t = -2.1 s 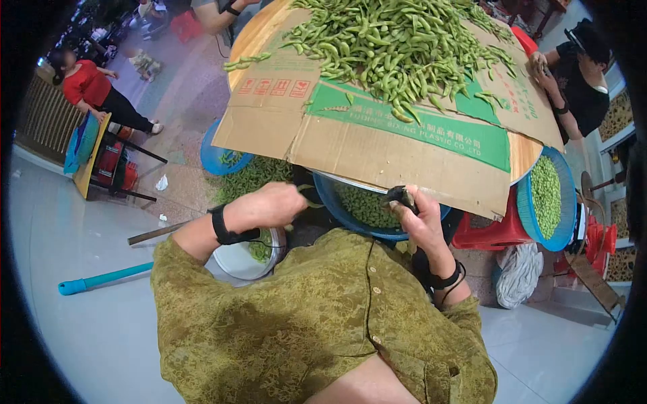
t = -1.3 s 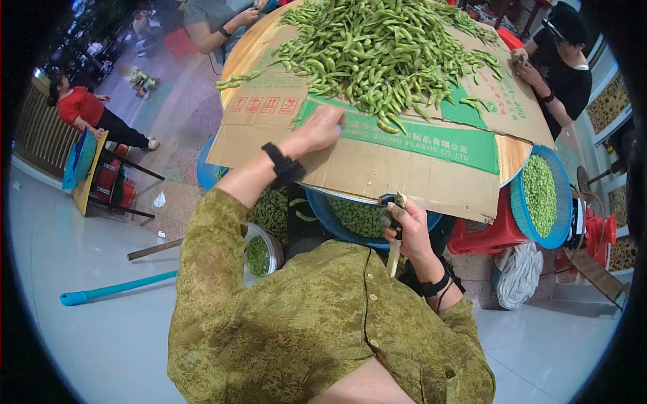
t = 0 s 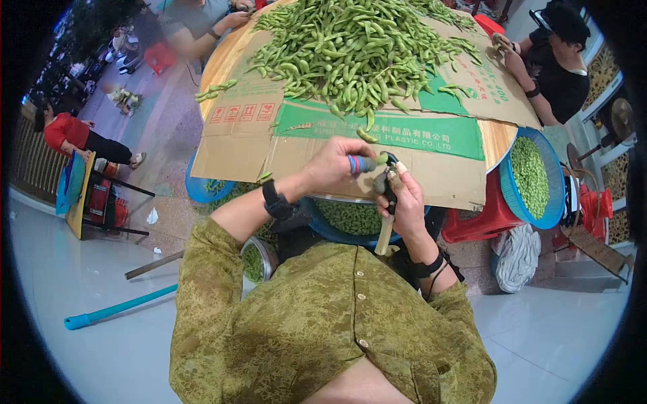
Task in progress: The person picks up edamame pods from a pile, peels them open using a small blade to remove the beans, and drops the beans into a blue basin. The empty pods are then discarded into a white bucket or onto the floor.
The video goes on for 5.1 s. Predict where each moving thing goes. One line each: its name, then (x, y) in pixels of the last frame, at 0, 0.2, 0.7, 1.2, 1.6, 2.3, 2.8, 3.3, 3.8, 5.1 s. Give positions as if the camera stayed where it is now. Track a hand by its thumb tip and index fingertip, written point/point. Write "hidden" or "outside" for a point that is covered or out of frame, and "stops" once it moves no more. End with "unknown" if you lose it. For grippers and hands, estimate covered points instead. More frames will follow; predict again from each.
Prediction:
green edamame pod: (380, 159) (380, 171) (380, 176) (369, 186) (371, 191) (364, 200) (370, 192) (371, 193) (375, 196) (365, 198)
left hand: (369, 166)/(374, 165) (368, 175)/(373, 175) (367, 174)/(374, 173) (365, 172)/(369, 177) (362, 181)/(368, 180) (356, 181)/(365, 182) (364, 179)/(366, 176) (356, 199)/(363, 186) (354, 195)/(354, 189) (351, 206)/(352, 206)
right hand: (394, 173)/(383, 171) (386, 183)/(376, 170) (384, 189)/(376, 173) (370, 194)/(375, 179) (381, 192)/(381, 182) (376, 200)/(378, 196) (375, 189)/(375, 191) (378, 192)/(376, 193) (379, 190)/(379, 191) (369, 202)/(370, 198)

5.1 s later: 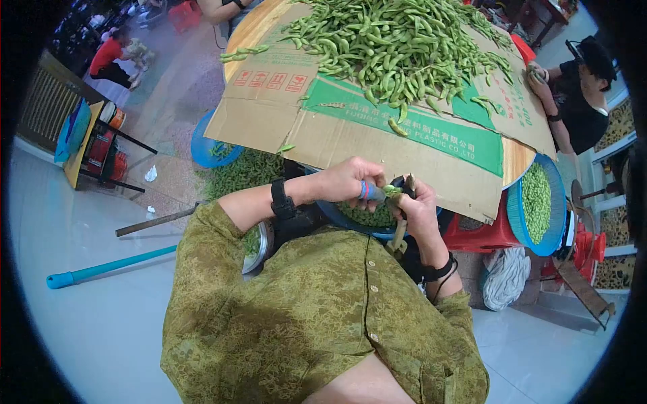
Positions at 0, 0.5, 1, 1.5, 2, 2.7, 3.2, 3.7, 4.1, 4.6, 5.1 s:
small blade with a cream handle: (401, 226) (403, 212) (401, 226) (404, 237) (398, 239) (400, 234) (402, 232) (406, 239) (405, 238) (410, 222) (411, 221)
green edamame pod: (391, 190) (397, 188) (388, 177) (286, 151) hidden hidden hidden hidden hidden hidden hidden
curved green edamame pod: (397, 128) (397, 128) (397, 128) (397, 128) (401, 125) (408, 166) (409, 172) (401, 174) (406, 174) (402, 179) (402, 189)
left hand: (376, 196)/(377, 195) (385, 190)/(385, 193) (372, 188)/(375, 189) (306, 181)/(310, 179) (393, 127)/(400, 121) (398, 167)/(395, 170) (396, 170)/(394, 171) (386, 181)/(390, 169) (391, 175)/(395, 171) (388, 185)/(388, 187) (386, 198)/(392, 188)
right hand: (394, 194)/(395, 191) (399, 196)/(399, 178) (399, 194)/(399, 180) (415, 186)/(405, 182) (418, 188)/(402, 183) (412, 181)/(401, 161) (410, 185)/(401, 166) (409, 182)/(397, 168) (414, 178)/(399, 164) (405, 186)/(406, 174) (412, 190)/(413, 185)

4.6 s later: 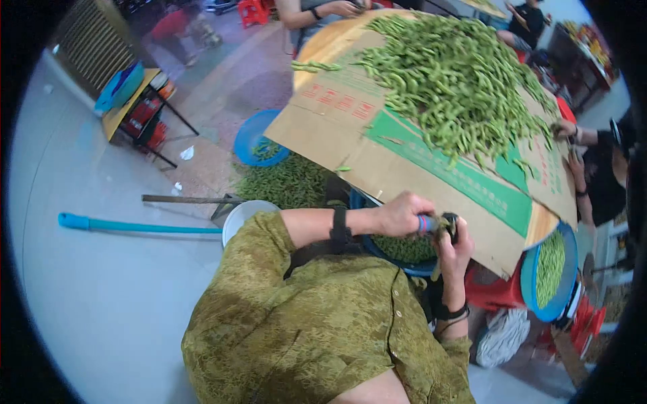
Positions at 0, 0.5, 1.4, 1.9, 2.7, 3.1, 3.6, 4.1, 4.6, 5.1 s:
green edamame pod: hidden hidden hidden (460, 154) (453, 211) (453, 213) (453, 214) (459, 214) (456, 214) (448, 217)
left hand: (432, 225)/(430, 227) (425, 236)/(432, 229) (390, 191)/(393, 190) (453, 162)/(453, 162) (441, 210)/(445, 210) (443, 209)/(448, 212) (443, 210)/(450, 212) (450, 212)/(453, 215) (452, 212)/(456, 212) (441, 206)/(444, 212)
right hand: (443, 229)/(446, 218) (448, 234)/(450, 229) (443, 226)/(442, 225) (465, 217)/(457, 206) (459, 219)/(457, 202) (456, 221)/(456, 202) (453, 224)/(454, 204) (459, 224)/(458, 204) (455, 224)/(455, 207) (439, 228)/(450, 209)

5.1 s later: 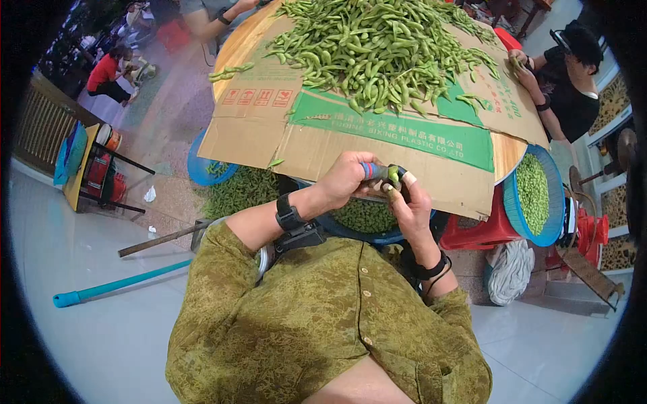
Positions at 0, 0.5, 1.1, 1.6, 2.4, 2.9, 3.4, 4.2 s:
small blade with a cream handle: (397, 216) (399, 211) (382, 234) (393, 235) (389, 236) (391, 238) (392, 235) (397, 216)
green edamame pod: (393, 177) (361, 198) (372, 192) hidden hidden hidden hidden hidden
green edamame pod: hidden hidden hidden hidden (375, 165) (383, 176) (387, 178) (350, 201)
left hand: (380, 169)/(386, 174) (354, 189)/(359, 192) (363, 192)/(371, 191) (334, 161)/(335, 153) (373, 170)/(370, 163) (374, 183)/(375, 171) (377, 174)/(380, 163) (343, 196)/(346, 193)
right hand: (389, 191)/(394, 168) (394, 195)/(396, 179) (361, 203)/(364, 194) (386, 204)/(381, 191) (394, 189)/(383, 188) (392, 193)/(380, 181) (391, 192)/(383, 180) (389, 208)/(389, 196)

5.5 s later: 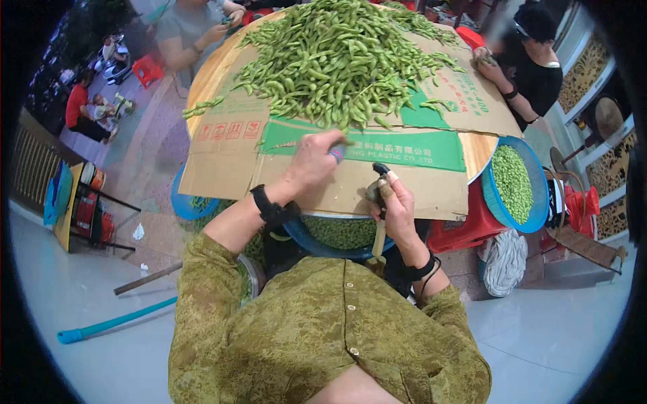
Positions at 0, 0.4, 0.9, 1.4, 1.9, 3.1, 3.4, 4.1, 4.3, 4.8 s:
small blade with a cream handle: (381, 230) (371, 241) (368, 240) (375, 241) (369, 226) (374, 243) (374, 244) (380, 251) (383, 253) (374, 248)
green edamame pod: (346, 142) (361, 182) (360, 189) (365, 197) hidden hidden hidden hidden hidden hidden
left hand: (338, 146)/(343, 140) (354, 187)/(357, 188) (352, 188)/(356, 187) (353, 194)/(358, 197) (277, 230)/(279, 222) (355, 189)/(360, 188) (353, 194)/(359, 190) (356, 192)/(356, 192) (352, 198)/(352, 189) (353, 193)/(358, 191)
right hand: (384, 182)/(373, 187) (369, 195)/(358, 184) (364, 199)/(357, 181) (362, 206)/(363, 193) (357, 221)/(360, 215) (373, 196)/(361, 182) (371, 199)/(360, 185) (377, 195)/(362, 186) (375, 196)/(362, 187) (372, 197)/(364, 191)

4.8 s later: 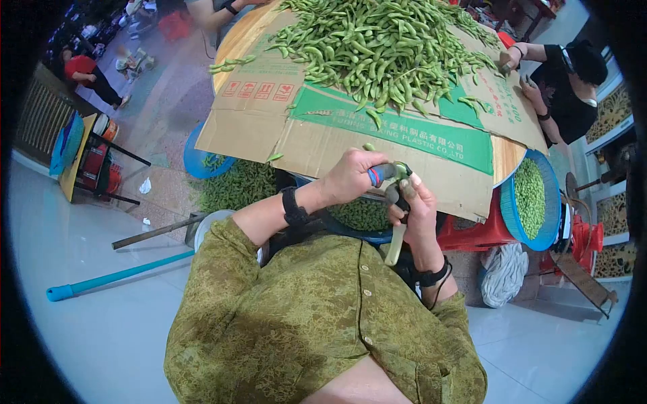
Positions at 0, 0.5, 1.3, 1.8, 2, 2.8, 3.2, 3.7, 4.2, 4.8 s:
small blade with a cream handle: (398, 234) (405, 213) (394, 209) (398, 214) (404, 238) (398, 234) (397, 233) (399, 232) (404, 229) (403, 227)
green edamame pod: (401, 170) (391, 188) (385, 190) hidden hidden hidden hidden hidden hidden hidden
green edamame pod: (369, 147) (369, 147) (369, 147) (369, 147) (369, 151) (401, 175) (398, 180) (393, 185) hidden hidden
green edamame pod: (375, 118) (375, 118) (375, 118) (375, 118) (375, 118) (375, 118) (375, 118) (375, 118) (375, 118) (407, 163)
left hand: (387, 174)/(391, 173) (380, 191)/(386, 188) (376, 197)/(378, 194) (310, 207)/(305, 199) (368, 160)/(360, 151) (387, 181)/(391, 180) (387, 176)/(390, 178) (384, 182)/(386, 185) (364, 133)/(353, 130) (394, 168)/(399, 167)
right hand: (405, 182)/(397, 174) (399, 191)/(402, 179) (385, 198)/(394, 181) (389, 205)/(394, 199) (399, 194)/(393, 183) (402, 189)/(395, 168) (398, 192)/(394, 172) (393, 192)/(398, 178) (403, 184)/(399, 170) (418, 176)/(405, 169)

